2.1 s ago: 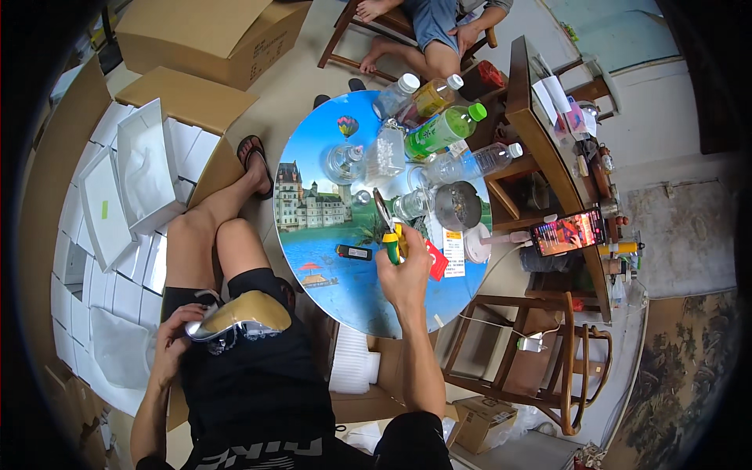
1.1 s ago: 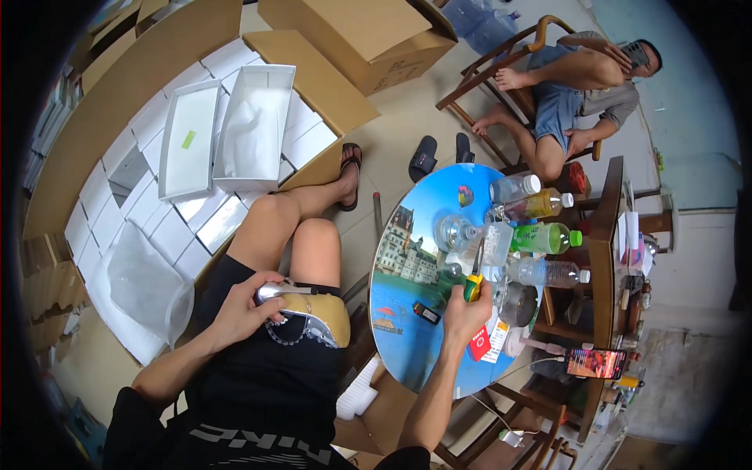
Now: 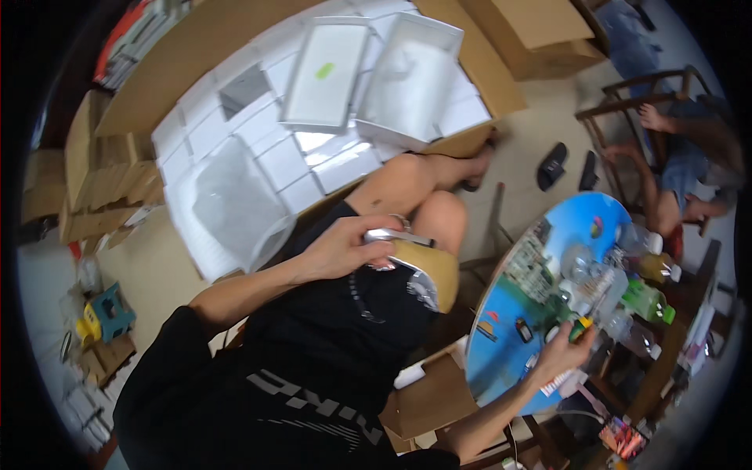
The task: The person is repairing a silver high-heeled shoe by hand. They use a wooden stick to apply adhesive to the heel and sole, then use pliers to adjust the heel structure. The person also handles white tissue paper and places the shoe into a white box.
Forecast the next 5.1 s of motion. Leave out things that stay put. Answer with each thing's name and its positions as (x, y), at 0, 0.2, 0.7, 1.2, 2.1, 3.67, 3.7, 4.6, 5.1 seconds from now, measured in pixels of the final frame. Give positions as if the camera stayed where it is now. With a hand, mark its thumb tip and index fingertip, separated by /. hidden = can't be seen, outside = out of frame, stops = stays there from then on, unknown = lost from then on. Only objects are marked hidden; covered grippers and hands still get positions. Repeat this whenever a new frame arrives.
silver high-heeled shoe: (417, 261) (423, 276) (414, 279) stops
left hand: (389, 247)/(399, 234) (394, 262)/(402, 247) (385, 268)/(389, 254) stops

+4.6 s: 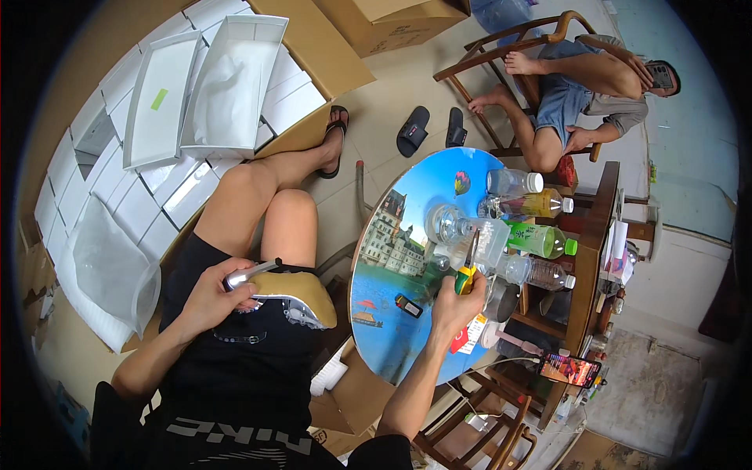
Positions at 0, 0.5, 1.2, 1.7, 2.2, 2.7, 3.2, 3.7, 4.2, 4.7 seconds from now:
pliers with yellow-green handles: (468, 269) (468, 268) (466, 268) (463, 269) (466, 270) (466, 269) (465, 269) (466, 270) (459, 278) (317, 343)
left hand: (253, 287)/(254, 270) (253, 288)/(254, 270) (251, 287)/(253, 270) (250, 285)/(250, 270) (251, 286)/(252, 269) (252, 287)/(253, 269) (253, 287)/(253, 270) (251, 286)/(252, 269) (250, 285)/(253, 267) (255, 306)/(255, 273)
right hand: (454, 279)/(469, 271) (453, 279)/(469, 271) (452, 276)/(469, 269) (451, 277)/(467, 269) (452, 276)/(469, 270) (453, 277)/(468, 270) (454, 278)/(468, 271) (453, 277)/(469, 271) (447, 288)/(464, 280) (315, 356)/(325, 338)

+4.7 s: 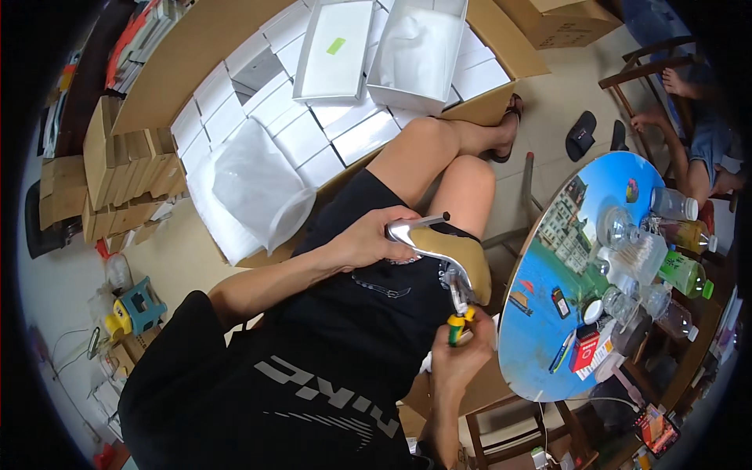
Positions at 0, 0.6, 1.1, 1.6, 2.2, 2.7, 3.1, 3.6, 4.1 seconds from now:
silver high-heeled shoe: (447, 249) (450, 251) (450, 254) (449, 253) (449, 253) (450, 255) (448, 222) (431, 192) (428, 200)
pliers with yellow-green handles: (459, 314) (441, 302) (441, 303) (440, 303) (440, 304) (476, 335) (432, 330) (384, 298) (400, 290)
left hand: (411, 256)/(419, 226) (417, 257)/(422, 227) (421, 258)/(425, 232) (422, 260)/(425, 232) (424, 262)/(425, 233) (422, 251)/(422, 233) (406, 243)/(401, 229) (394, 247)/(381, 231) (398, 271)/(381, 253)
right hand: (451, 326)/(470, 310) (437, 317)/(458, 300) (435, 319)/(458, 299) (434, 319)/(457, 298) (435, 321)/(460, 300) (455, 335)/(482, 323) (408, 343)/(418, 312) (363, 316)/(364, 298) (375, 301)/(380, 284)

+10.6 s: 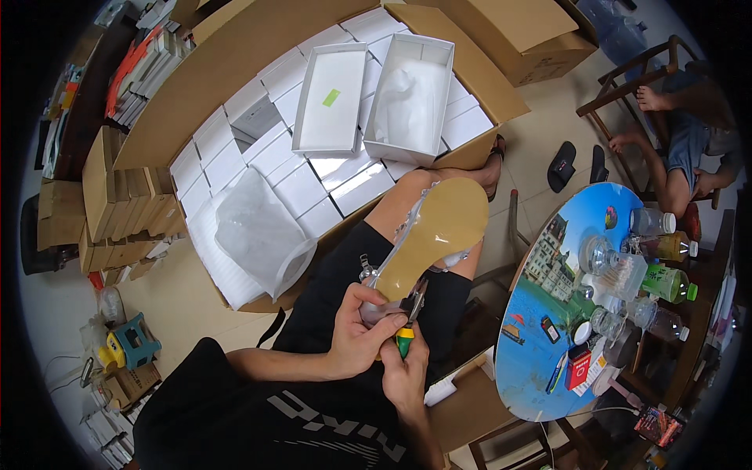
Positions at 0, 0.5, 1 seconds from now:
silver high-heeled shoe: (424, 244) (423, 244) (402, 227)
pliers with yellow-green handles: (407, 327) (407, 326) (493, 372)
left hand: (400, 319)/(380, 302) (400, 316)/(378, 299) (379, 265)/(371, 253)
right hand: (384, 336)/(389, 323) (383, 335)/(388, 321) (472, 374)/(491, 363)

